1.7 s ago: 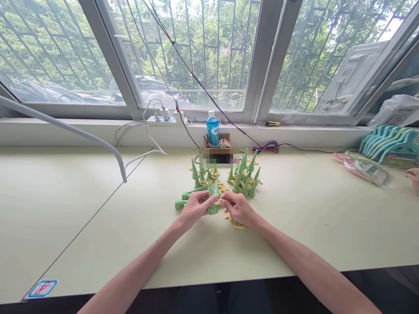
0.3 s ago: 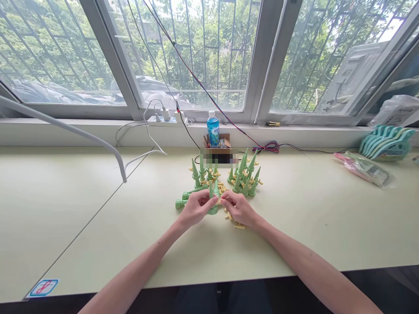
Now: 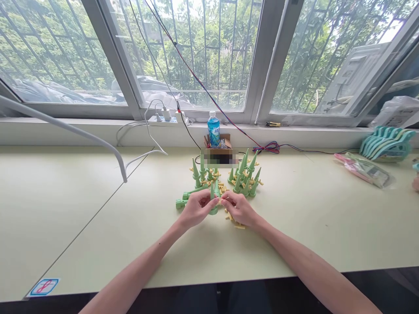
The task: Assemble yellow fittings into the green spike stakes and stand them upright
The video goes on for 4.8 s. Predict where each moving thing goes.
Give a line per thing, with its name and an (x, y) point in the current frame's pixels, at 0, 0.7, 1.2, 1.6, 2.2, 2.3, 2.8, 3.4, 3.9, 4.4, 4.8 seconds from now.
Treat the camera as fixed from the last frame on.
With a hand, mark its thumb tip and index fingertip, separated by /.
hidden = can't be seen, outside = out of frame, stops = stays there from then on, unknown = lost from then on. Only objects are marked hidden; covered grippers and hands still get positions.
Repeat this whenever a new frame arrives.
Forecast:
green spike stake: (215, 197) (215, 196) (215, 196) (215, 191) (215, 188) (216, 187) (218, 172) (223, 175) stops
yellow valve fitting: (221, 201) (221, 202) (221, 202) (221, 196) (221, 190) (222, 190) (223, 180) (226, 181) stops
left hand: (219, 199)/(216, 206) (219, 200)/(213, 208) (219, 200)/(210, 208) (218, 196)/(206, 206) (217, 192)/(210, 201) (217, 193)/(212, 200) (221, 178)/(219, 184) (223, 177)/(224, 179) (221, 176)/(222, 179) (219, 202)/(215, 207) (220, 206)/(219, 210)
right hand: (221, 201)/(223, 205) (221, 201)/(223, 206) (221, 201)/(223, 207) (225, 195)/(225, 197) (218, 208)/(231, 214) (218, 207)/(231, 214) (218, 206)/(230, 214) (219, 206)/(231, 212) (219, 204)/(232, 210) (227, 192)/(226, 194) (224, 197)/(223, 195)

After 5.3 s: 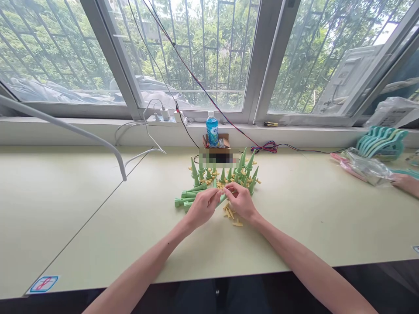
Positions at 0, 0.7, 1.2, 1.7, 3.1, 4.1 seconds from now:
green spike stake: (220, 199) (221, 195) (216, 189) stops
pile of yellow fittings: (232, 215) (232, 215) (232, 215) (233, 216) (229, 211) (225, 200)
left hand: (221, 193)/(223, 198) (225, 199)/(230, 194) (219, 190)/(218, 192) stops
right hand: (225, 189)/(224, 192) (224, 187)/(225, 190) (224, 193)/(224, 198) (222, 208)/(224, 205) (220, 208)/(231, 218) (227, 188)/(225, 193)

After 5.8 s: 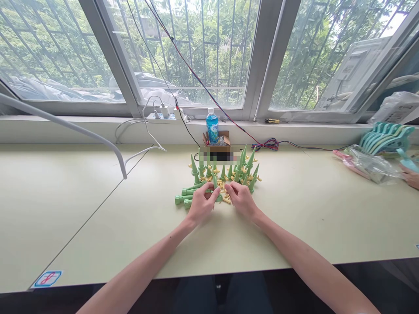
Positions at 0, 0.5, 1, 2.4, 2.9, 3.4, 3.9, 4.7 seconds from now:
green spike stake: (217, 190) (217, 189) (218, 187) (220, 188) (224, 197) (223, 194) (225, 187) (223, 193)
left hand: (222, 188)/(219, 192) (221, 187)/(218, 191) (223, 191)/(219, 193) (218, 184)/(219, 202) (224, 190)/(220, 202) (225, 195)/(219, 201) (224, 192)/(222, 187) (220, 187)/(225, 203)

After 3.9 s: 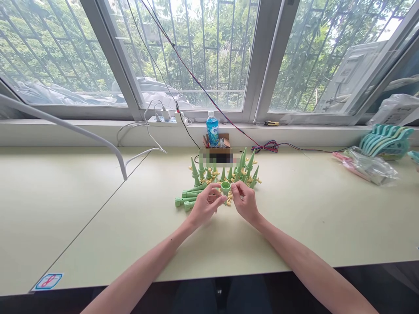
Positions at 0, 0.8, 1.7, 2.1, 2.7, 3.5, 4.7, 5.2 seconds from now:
green spike stake: (225, 189) (223, 195) (221, 191) (218, 190) (218, 189) (224, 186) (223, 199) (222, 197)
left hand: (224, 195)/(223, 189) (220, 189)/(225, 205) (226, 200)/(221, 201) (223, 196)/(219, 198) (221, 195)/(221, 194) (219, 189)/(216, 198) (225, 199)/(222, 199) (223, 200)/(226, 197)
right hand: (233, 186)/(234, 195) (229, 190)/(231, 198) (227, 190)/(230, 199) (225, 189)/(227, 196) (225, 189)/(229, 197) (233, 184)/(234, 193) (227, 189)/(231, 198) (226, 192)/(231, 201)

